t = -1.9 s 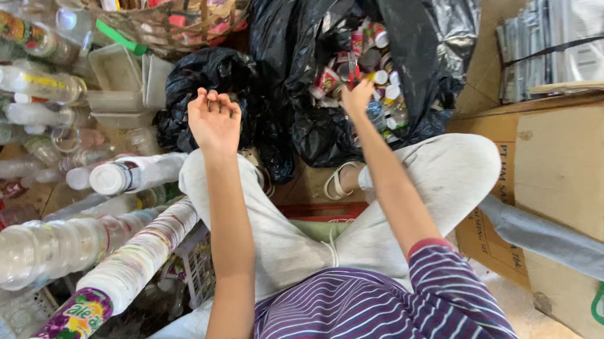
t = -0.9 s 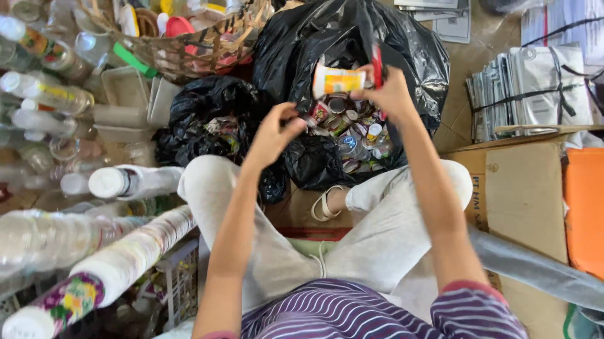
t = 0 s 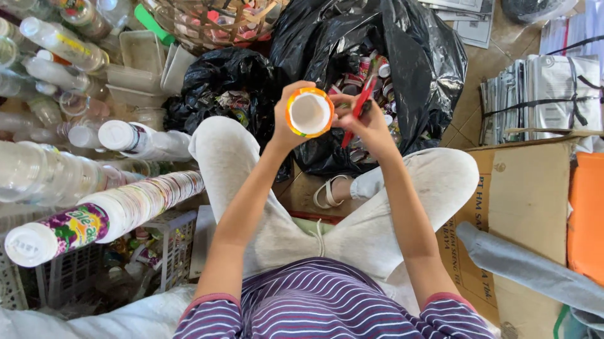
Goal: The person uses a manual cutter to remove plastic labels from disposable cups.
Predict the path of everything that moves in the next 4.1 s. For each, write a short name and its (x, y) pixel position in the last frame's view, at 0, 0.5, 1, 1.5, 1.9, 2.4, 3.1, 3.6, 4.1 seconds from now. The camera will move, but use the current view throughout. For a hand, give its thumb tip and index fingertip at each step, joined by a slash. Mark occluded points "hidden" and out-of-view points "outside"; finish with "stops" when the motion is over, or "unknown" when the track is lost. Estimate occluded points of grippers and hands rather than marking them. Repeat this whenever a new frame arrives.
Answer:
yellow-labelled plastic cup: (310, 112) (312, 111) (302, 105) (296, 103) (307, 108) (314, 108) (318, 110) (320, 113) (322, 118)
red utility cutter: (361, 104) (356, 127) (348, 134) (332, 137) (341, 133) (362, 124) stops
left hand: (331, 122)/(309, 87) (320, 115)/(302, 94) (312, 105)/(303, 82) (308, 93)/(295, 85) (315, 95)/(309, 83) (322, 103)/(317, 87) (322, 108)/(320, 89) (321, 117)/(324, 93) (321, 124)/(325, 98)
right hand: (341, 121)/(352, 111) (349, 125)/(345, 123) (344, 138)/(335, 120) (334, 145)/(323, 127) (338, 138)/(329, 122) (342, 130)/(335, 114) (343, 127)/(340, 111) (344, 127)/(342, 109) (348, 131)/(332, 119)

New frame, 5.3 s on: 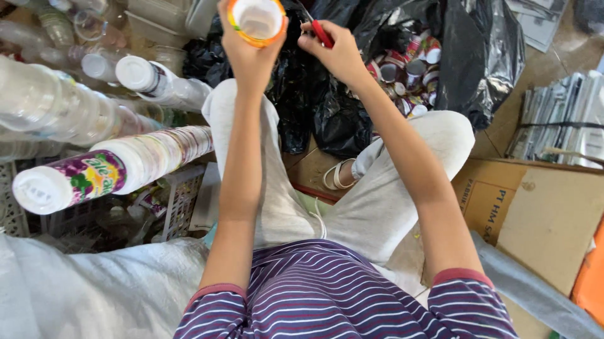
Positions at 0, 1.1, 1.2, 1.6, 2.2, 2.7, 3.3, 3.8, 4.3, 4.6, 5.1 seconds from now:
yellow-labelled plastic cup: (257, 19) (278, 37) (283, 43) (322, 63) (340, 62) (342, 58) (358, 83) (346, 80) (347, 88) (348, 95) (341, 107)
red utility cutter: (320, 32) (342, 34) (342, 51) (381, 68) (389, 72) (391, 69) (458, 40) (401, 81) (405, 86) (403, 90) (397, 96)
left hand: (286, 23)/outside (298, 36)/(270, 9) (303, 44)/(279, 15) (333, 56)/(325, 34) (348, 59)/(336, 35) (353, 59)/(337, 31) (366, 85)/(361, 58) (362, 80)/(346, 55) (355, 101)/(354, 66) (350, 117)/(359, 76) (339, 131)/(346, 105)
right hand: (303, 41)/(304, 30) (336, 35)/outside (327, 55)/(326, 16) (357, 69)/(352, 44) (367, 66)/(364, 39) (367, 61)/(363, 36) (447, 34)/outside (375, 83)/(389, 68) (375, 89)/(388, 73) (374, 94)/(385, 80) (367, 103)/(374, 86)

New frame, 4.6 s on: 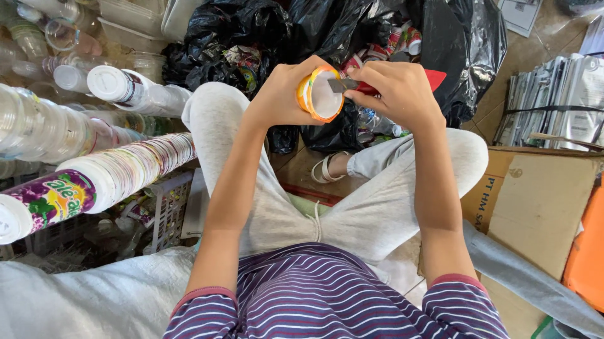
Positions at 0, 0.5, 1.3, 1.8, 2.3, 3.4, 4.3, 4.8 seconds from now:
yellow-labelled plastic cup: (320, 94) (316, 107) (303, 117) (318, 65) (317, 68) (294, 100) stops
red utility cutter: (376, 86) (370, 92) (361, 95) (368, 68) (365, 69) (336, 89) (348, 111) (349, 115)
left hand: (325, 117)/(329, 74) (316, 131)/(321, 105) (307, 148)/(324, 129) (312, 94)/(321, 47) (331, 96)/(320, 26) (335, 92)/(295, 91) (317, 94)/(297, 98) (317, 96)/(303, 98)
right hand: (347, 92)/(357, 76) (341, 102)/(346, 84) (335, 104)/(341, 94) (344, 69)/(350, 45) (344, 79)/(344, 41) (330, 88)/(322, 54) (338, 81)/(317, 57) (329, 83)/(321, 43)

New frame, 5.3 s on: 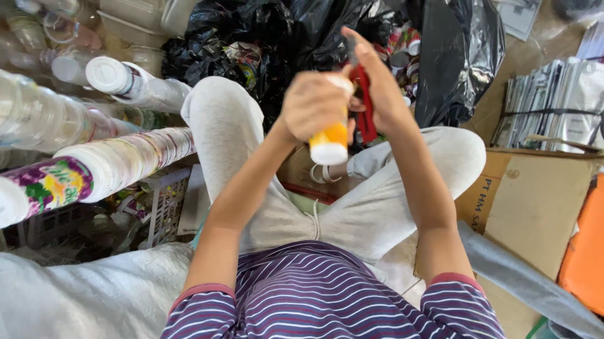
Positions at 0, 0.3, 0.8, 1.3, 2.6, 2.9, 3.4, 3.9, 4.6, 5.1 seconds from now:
yellow-labelled plastic cup: (329, 121) (320, 102) (345, 101) (332, 88) (338, 89) (331, 86) (334, 91) (334, 78) (331, 75) (325, 70)
red utility cutter: (362, 94) (378, 83) (420, 72) (379, 77) (367, 91) (363, 96) (357, 101) (361, 90) (358, 88) (383, 79)
left hand: (352, 110)/(346, 112) (357, 101)/(326, 92) (306, 77)/(289, 16) (321, 58)/(326, 50) (331, 85)/(331, 81) (313, 77)/(315, 70) (324, 86)/(324, 83) (330, 83)/(332, 82) (328, 82)/(327, 90) (332, 88)/(333, 96)
right hand: (362, 49)/(344, 31) (353, 75)/(357, 52) (376, 64)/(406, 33) (367, 76)/(380, 67) (357, 90)/(360, 81) (351, 96)/(357, 81) (341, 99)/(354, 78) (351, 86)/(355, 69) (350, 90)/(349, 74) (372, 83)/(369, 75)

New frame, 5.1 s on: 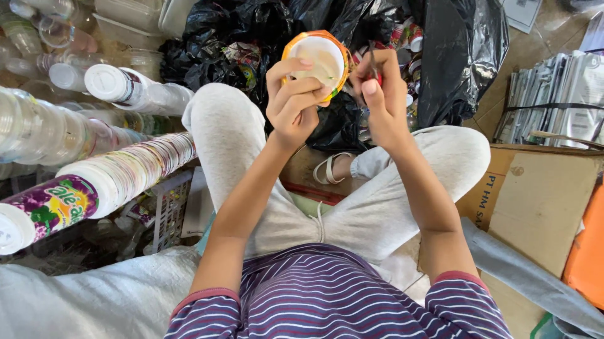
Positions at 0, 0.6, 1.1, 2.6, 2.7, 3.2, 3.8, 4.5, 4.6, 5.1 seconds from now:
yellow-labelled plastic cup: (316, 68) (318, 67) (300, 67) (271, 72) (275, 68) (300, 80) (314, 81) stops
red utility cutter: (376, 75) (377, 89) (359, 42) (338, 35) (322, 40) (330, 68) (340, 69) (338, 66) stops
left hand: (324, 86)/(325, 94) (333, 84)/(329, 94) (302, 90)/(301, 96) (232, 40)/(256, 48) (232, 40)/(257, 47) (284, 44)/(295, 38) (300, 46)/(306, 40) (304, 47)/(305, 44) stops
right hand: (365, 80)/(361, 71) (351, 75)/(353, 73) (328, 42)/(329, 35) (306, 32)/(307, 14) (304, 35)/(302, 14) (312, 60)/(306, 27) (324, 59)/(317, 27) stops

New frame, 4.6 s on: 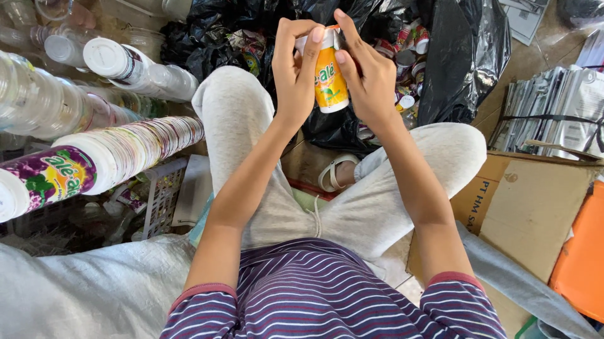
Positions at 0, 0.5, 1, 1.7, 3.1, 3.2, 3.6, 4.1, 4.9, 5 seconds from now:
yellow-labelled plastic cup: (328, 72) (327, 72) (324, 60) (323, 62) (338, 88) (336, 87) (326, 81) (317, 82) (315, 111) (312, 102)
red utility cutter: (351, 58) (348, 59) (350, 66) (360, 71) (366, 68) (367, 65) (364, 64) (369, 62) (379, 38) (368, 37)
left hand: (321, 37)/(320, 33) (320, 37)/(319, 36) (325, 47)/(324, 45) (330, 69)/(333, 73) (325, 50)/(331, 56) (319, 47)/(325, 56) (316, 43)/(322, 44) (318, 40)/(320, 44) (330, 76)/(329, 75) (322, 61)/(321, 60)
right hand: (338, 53)/(342, 16) (336, 52)/(340, 15) (335, 59)/(348, 14) (345, 69)/(363, 21) (350, 62)/(374, 14) (351, 62)/(380, 9) (344, 62)/(347, 31) (342, 58)/(347, 44) (351, 29)/(355, 28) (341, 35)/(342, 30)

